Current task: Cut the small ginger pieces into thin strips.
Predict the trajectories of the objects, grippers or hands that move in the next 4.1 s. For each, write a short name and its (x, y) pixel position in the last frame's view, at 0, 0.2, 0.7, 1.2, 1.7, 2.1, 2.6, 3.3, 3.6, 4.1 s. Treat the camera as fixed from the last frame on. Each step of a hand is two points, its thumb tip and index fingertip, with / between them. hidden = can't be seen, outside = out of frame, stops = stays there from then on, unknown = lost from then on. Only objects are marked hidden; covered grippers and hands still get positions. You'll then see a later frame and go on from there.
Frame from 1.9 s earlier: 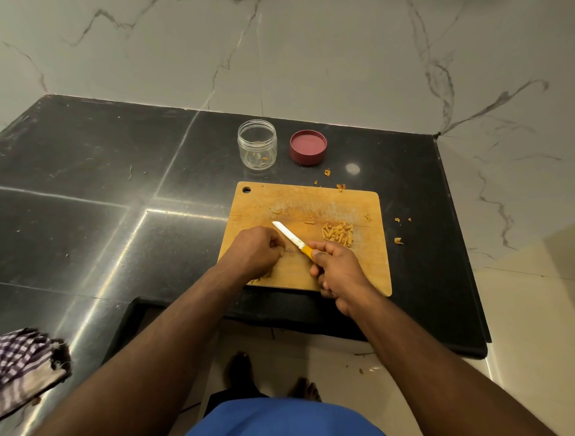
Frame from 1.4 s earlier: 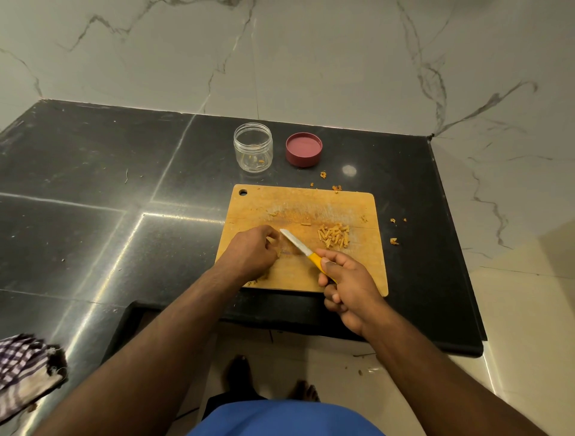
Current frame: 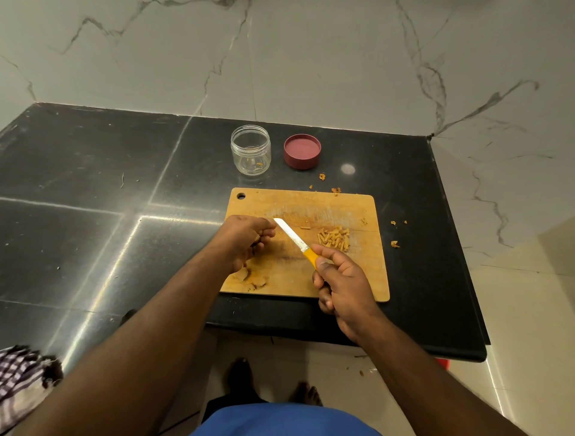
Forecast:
yellow-handled knife: (306, 250) (305, 250) (314, 247) (310, 250) (319, 248) (329, 250) (327, 266) (317, 266) (311, 263) (308, 261)
left hand: (271, 223)/(275, 229) (271, 219)/(276, 227) (252, 228)/(251, 222) (250, 234)/(250, 231) (249, 224)/(268, 216) (294, 243)/(296, 233) (298, 251)/(294, 239) (294, 247)/(292, 239) stops
right hand: (318, 261)/(312, 245) (317, 261)/(309, 244) (325, 256)/(319, 242) (320, 258)/(314, 245) (329, 257)/(323, 243) (336, 262)/(332, 245) (335, 282)/(330, 256) (321, 289)/(317, 255) (317, 290)/(311, 256) (318, 292)/(309, 255)

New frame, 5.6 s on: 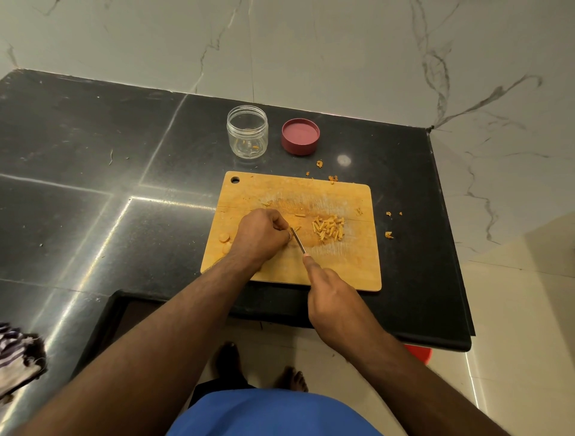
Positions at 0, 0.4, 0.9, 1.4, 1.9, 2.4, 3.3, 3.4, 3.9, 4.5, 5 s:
yellow-handled knife: (305, 253) (313, 252) (300, 245) (319, 254) (306, 251) (307, 253) (302, 248) (302, 250) (317, 258) (299, 250) (318, 255)
right hand: (312, 283)/(305, 249) (317, 282)/(312, 246) (308, 274)/(300, 240) (321, 287)/(316, 251) (312, 280)/(305, 248) (315, 274)/(310, 243) (309, 274)/(300, 245) (310, 275)/(300, 245) (323, 291)/(315, 258) (307, 276)/(298, 245) (325, 290)/(317, 261)

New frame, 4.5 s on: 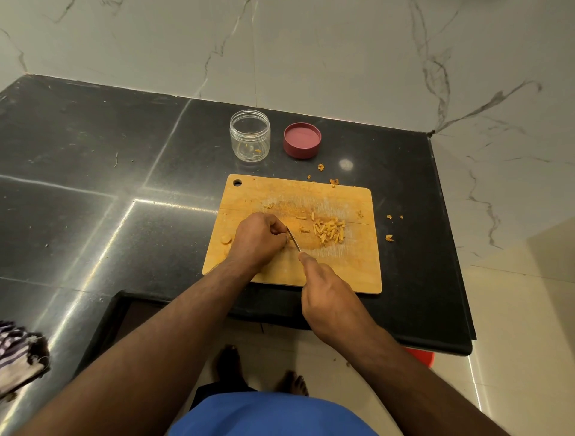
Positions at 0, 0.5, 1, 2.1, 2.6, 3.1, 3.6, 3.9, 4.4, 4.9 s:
yellow-handled knife: (300, 252) (319, 257) (300, 251) (300, 255) (326, 259) (325, 259) (337, 257) (311, 261) (307, 264) (321, 263)
small ginger slice: hidden hidden hidden hidden hidden hidden (234, 261) (235, 260) (233, 254) (280, 232)
left hand: (284, 235)/(286, 233) (283, 233)/(285, 230) (282, 232)/(285, 232) (281, 233)/(284, 235) (276, 230)/(282, 228) (245, 229)/(252, 225) (234, 231)/(241, 225) (238, 258)/(238, 247) (231, 251)/(233, 245) (281, 229)/(279, 224)
right hand: (308, 278)/(299, 247) (326, 292)/(318, 263) (308, 277)/(299, 246) (306, 279)/(299, 250) (329, 292)/(322, 259) (331, 295)/(323, 280) (338, 286)/(338, 253) (319, 289)/(313, 257) (314, 290)/(309, 258) (326, 286)/(323, 255)

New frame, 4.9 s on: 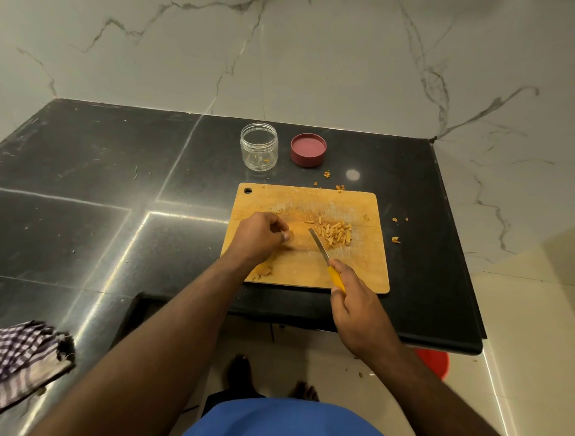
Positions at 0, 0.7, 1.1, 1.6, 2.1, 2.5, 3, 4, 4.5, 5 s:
yellow-handled knife: (329, 263) (320, 258) (309, 253) (305, 252) (306, 252) (308, 252) (305, 254) (304, 251) (309, 264) (310, 256)
right hand: (334, 285)/(331, 255) (325, 279)/(321, 250) (315, 275)/(309, 246) (311, 277)/(304, 249) unknown

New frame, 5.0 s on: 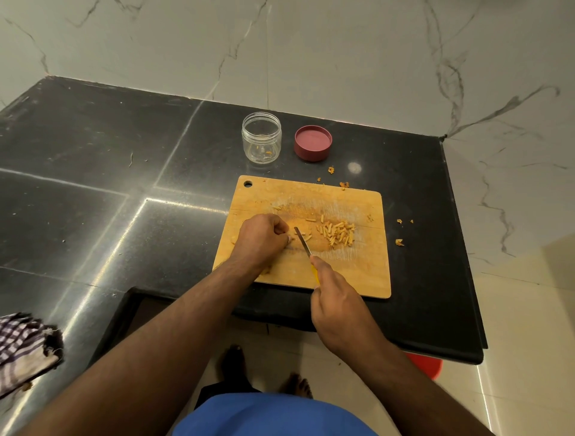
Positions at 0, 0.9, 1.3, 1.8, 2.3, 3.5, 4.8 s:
yellow-handled knife: (311, 257) (320, 264) (306, 255) (303, 255) (317, 261) (312, 261) (312, 257)
right hand: (315, 284)/(311, 250) (322, 292)/(318, 258) (311, 282)/(307, 249) (306, 280)/(302, 249) (319, 290)/(315, 255) (316, 293)/(311, 257) (318, 286)/(313, 252)

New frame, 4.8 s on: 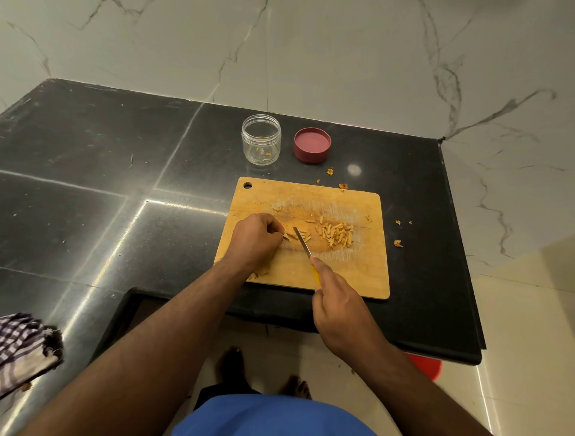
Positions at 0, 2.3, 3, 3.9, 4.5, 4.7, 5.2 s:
yellow-handled knife: (311, 257) hidden (339, 261) (319, 257) (320, 251) (316, 247) (325, 252)
small ginger slice: hidden hidden (235, 240) (238, 241) (238, 241) (236, 238) (279, 237)
left hand: (278, 231)/(283, 230) (241, 234)/(252, 228) (231, 236)/(238, 225) (237, 236)/(238, 230) (239, 237)/(244, 232) (235, 237)/(240, 233) (279, 233)/(283, 229)

